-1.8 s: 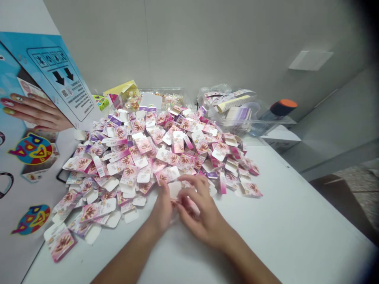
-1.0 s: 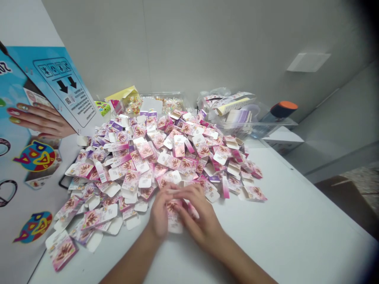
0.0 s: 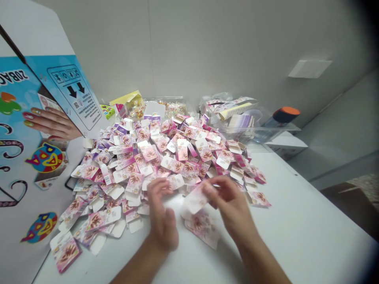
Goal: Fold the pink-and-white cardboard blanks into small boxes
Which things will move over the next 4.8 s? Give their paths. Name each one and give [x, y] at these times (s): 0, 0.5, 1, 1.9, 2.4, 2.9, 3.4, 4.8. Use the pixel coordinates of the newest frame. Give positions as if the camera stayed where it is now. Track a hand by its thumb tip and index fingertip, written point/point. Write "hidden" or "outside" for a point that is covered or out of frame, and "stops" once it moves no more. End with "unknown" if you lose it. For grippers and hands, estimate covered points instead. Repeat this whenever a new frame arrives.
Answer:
pink-and-white cardboard box blank: [201, 226] [197, 220] [197, 222] [200, 217] [199, 200] [185, 205] [192, 215] [180, 213]
left hand: [169, 207]/[169, 184] [177, 215]/[176, 195] [189, 202]/[186, 213] [183, 201]/[185, 205] [197, 202]/[201, 205] [178, 191]/[199, 192] [197, 205]/[200, 225] [173, 186]/[187, 195]
right hand: [204, 190]/[204, 185] [203, 223]/[205, 212] [198, 238]/[198, 214] [207, 221]/[207, 216] [212, 188]/[211, 194] [192, 205]/[188, 187] [197, 207]/[199, 209] [189, 204]/[184, 208]

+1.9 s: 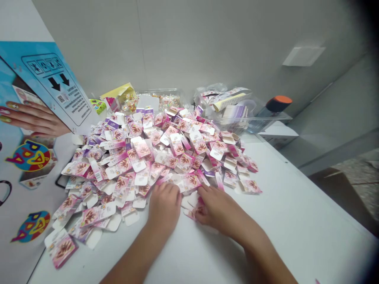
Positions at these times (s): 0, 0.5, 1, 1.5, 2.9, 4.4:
pink-and-white cardboard box blank: [194, 207] [190, 191] [178, 197] [184, 206] [172, 205] [179, 199]
left hand: [177, 193]/[179, 197] [189, 193]/[194, 196] [171, 183]/[192, 184] [189, 196]/[193, 215] [166, 179]/[180, 187] [172, 185]/[184, 192]
right hand: [201, 210]/[201, 206] [204, 179]/[203, 185] [185, 196]/[180, 179] [190, 198]/[191, 200] [182, 195]/[177, 200] [183, 198]/[181, 205]

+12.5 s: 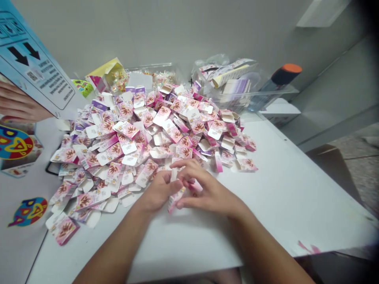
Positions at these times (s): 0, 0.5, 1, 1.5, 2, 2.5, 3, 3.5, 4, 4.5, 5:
pink-and-white cardboard box blank: [179, 192] [177, 184] [174, 186] [175, 188] [175, 186] hidden hidden hidden hidden hidden hidden
pink-and-white cardboard box blank: hidden hidden hidden hidden hidden [202, 196] [199, 201] [174, 171] [163, 176] [162, 185] [162, 187]
left hand: [183, 182]/[189, 188] [176, 166]/[187, 177] [169, 163]/[180, 165] [165, 160]/[187, 184] [163, 165]/[183, 173] [191, 188]/[200, 186] [186, 180]/[192, 180] [152, 167]/[180, 159] [153, 160]/[167, 161] [165, 165]/[175, 175] [161, 165]/[176, 172]
right hand: [177, 204]/[181, 190] [177, 186]/[177, 178] [180, 179]/[176, 178] [180, 172]/[181, 174] [181, 176]/[180, 174] [210, 155]/[208, 162] [202, 210]/[202, 208] [174, 184]/[176, 174] [163, 177]/[162, 173] [169, 173]/[172, 170] [163, 175]/[160, 174]

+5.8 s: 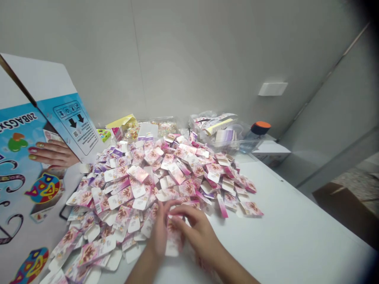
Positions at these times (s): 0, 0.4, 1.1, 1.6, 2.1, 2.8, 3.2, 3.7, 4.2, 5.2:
pink-and-white cardboard box blank: hidden hidden [206, 254] [198, 243] [179, 229] [181, 234] [173, 226] [174, 233] [175, 233] hidden
left hand: [162, 199]/[181, 201] [162, 201]/[181, 202] [179, 235]/[166, 216] [169, 225]/[166, 211] [170, 204]/[190, 206] [170, 205]/[180, 221] unknown
right hand: [173, 219]/[169, 215] [173, 222]/[173, 226] [189, 219]/[191, 217] [196, 242]/[190, 223] [178, 220]/[180, 202] [181, 223]/[181, 224] [175, 221]/[174, 214] [177, 219]/[172, 218] [176, 218]/[177, 224] [191, 206]/[187, 191]

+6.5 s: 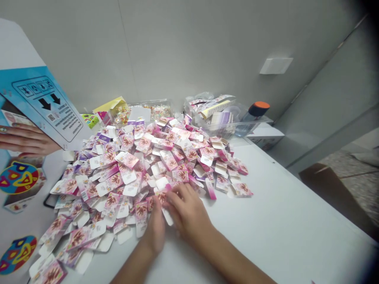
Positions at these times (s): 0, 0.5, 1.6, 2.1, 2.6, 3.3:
pink-and-white cardboard box blank: [164, 199] [160, 196] [164, 201] [164, 197] [171, 200] [163, 209]
left hand: [156, 195]/[175, 190] [153, 188]/[165, 180] [158, 187]/[173, 189] [157, 191]/[175, 192] [170, 196]/[178, 197] [161, 191]/[167, 200]
right hand: [167, 202]/[165, 199] [162, 214]/[160, 187] [169, 220]/[163, 189] [164, 217]/[166, 186] [176, 201]/[175, 193] [170, 207]/[161, 198]

